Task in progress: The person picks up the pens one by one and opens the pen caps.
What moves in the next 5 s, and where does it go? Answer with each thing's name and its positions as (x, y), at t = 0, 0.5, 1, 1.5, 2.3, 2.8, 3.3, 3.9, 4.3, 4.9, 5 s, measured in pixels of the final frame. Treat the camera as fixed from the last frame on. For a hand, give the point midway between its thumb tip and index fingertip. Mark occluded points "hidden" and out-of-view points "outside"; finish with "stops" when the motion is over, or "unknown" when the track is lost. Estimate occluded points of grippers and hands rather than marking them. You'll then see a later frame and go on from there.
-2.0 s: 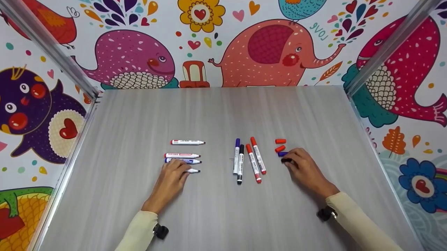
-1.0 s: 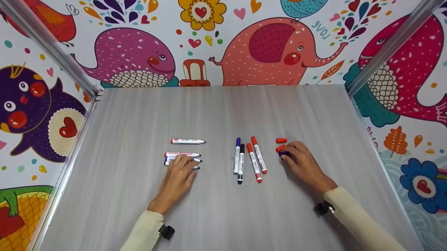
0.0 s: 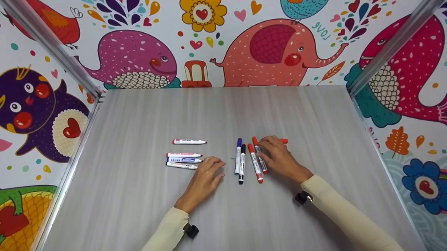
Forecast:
white marker with blue tip: (237, 159) (237, 159) (237, 159) (237, 159) (238, 160) (239, 163) (241, 169) (238, 175) stops
blue marker cap: (240, 142) (240, 142) (240, 142) (240, 142) (239, 144) (239, 145) (240, 149) (242, 155) (246, 154) (251, 154) (251, 154)
left hand: (225, 172) (231, 172) (237, 171) (238, 170) (237, 171) (239, 173) (242, 175) (240, 171) (242, 171) stops
right hand: (256, 154) (248, 151) (241, 148) (239, 146) (238, 147) (237, 149) (236, 153) (238, 159) (241, 159) (245, 159) (245, 160)

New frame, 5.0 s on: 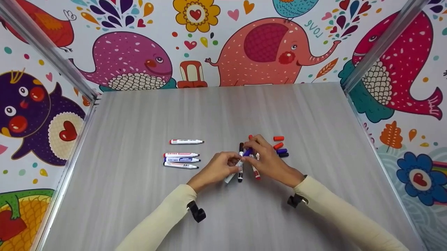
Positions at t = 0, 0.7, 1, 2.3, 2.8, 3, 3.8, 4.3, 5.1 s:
white marker with blue tip: (234, 172) (234, 162) (235, 162) (231, 160) (219, 162) (214, 163) (200, 168) (191, 171) (187, 172)
blue marker cap: (247, 152) (248, 158) (248, 160) (247, 159) (256, 156) (258, 156) (270, 159) (277, 161) (284, 162)
left hand: (242, 168) (239, 166) (237, 166) (237, 164) (225, 166) (220, 167) (204, 172) (196, 175) (190, 175)
right hand: (242, 157) (242, 164) (241, 166) (245, 164) (251, 162) (255, 162) (269, 165) (275, 168) (282, 167)

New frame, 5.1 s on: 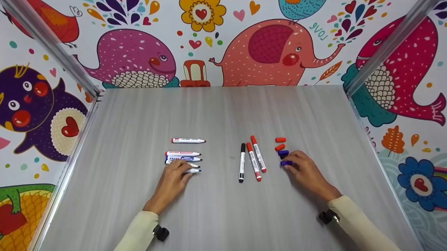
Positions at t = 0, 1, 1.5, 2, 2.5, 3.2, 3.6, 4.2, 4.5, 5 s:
white marker with blue tip: (190, 171) (187, 171) (188, 169) (179, 168) stops
left hand: (191, 174) (189, 173) (189, 172) (197, 170) (209, 172) (223, 175) (231, 174) (237, 175) (240, 176) (243, 177)
right hand: (283, 168) (284, 167) (284, 166) (282, 163) (275, 160) (263, 157) (256, 154) (246, 152) (244, 151) (243, 152)

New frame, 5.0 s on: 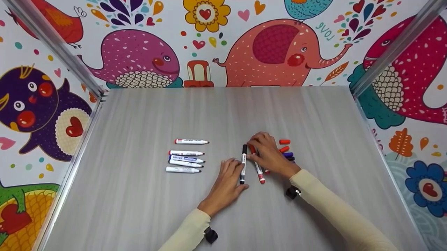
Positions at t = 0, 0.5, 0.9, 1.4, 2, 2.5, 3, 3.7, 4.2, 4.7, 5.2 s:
black marker cap: (244, 149) (244, 149) (245, 148) (245, 147) (245, 149) (250, 153) (252, 159) (253, 164) (252, 167) (249, 167) (248, 167)
left hand: (246, 179) (246, 178) (246, 178) (249, 179) (250, 181) (245, 177) (242, 175) stops
right hand: (246, 153) (244, 154) (244, 151) (244, 151) (244, 153) (245, 156) (247, 163) (248, 170) stops

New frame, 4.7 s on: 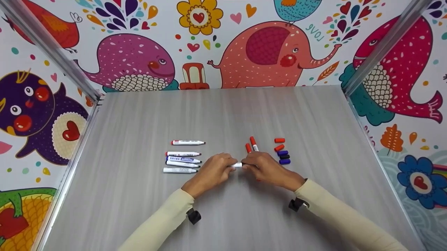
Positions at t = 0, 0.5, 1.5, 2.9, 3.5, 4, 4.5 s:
white marker with black end: (235, 165) (234, 165) (211, 159) (192, 170) (187, 177) stops
black marker cap: (245, 165) (244, 165) (263, 159) (281, 163) (284, 167) stops
left hand: (235, 171) (236, 172) (216, 164) (194, 174) (189, 181) stops
right hand: (242, 171) (242, 171) (259, 165) (279, 168) (282, 171) stops

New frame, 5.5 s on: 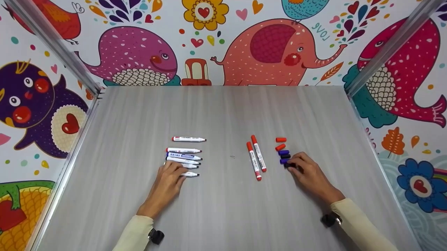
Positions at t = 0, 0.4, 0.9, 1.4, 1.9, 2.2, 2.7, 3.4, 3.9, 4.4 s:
white marker with black end: (186, 174) (187, 172) (188, 170) (191, 170) (177, 168) stops
left hand: (186, 177) (186, 175) (185, 173) (188, 172) (199, 172) (208, 172) (222, 174) (234, 174) (242, 174) (251, 177)
right hand: (288, 170) (289, 170) (288, 169) (287, 167) (285, 163) (281, 162) (274, 160) (266, 156) (259, 154) (253, 152)

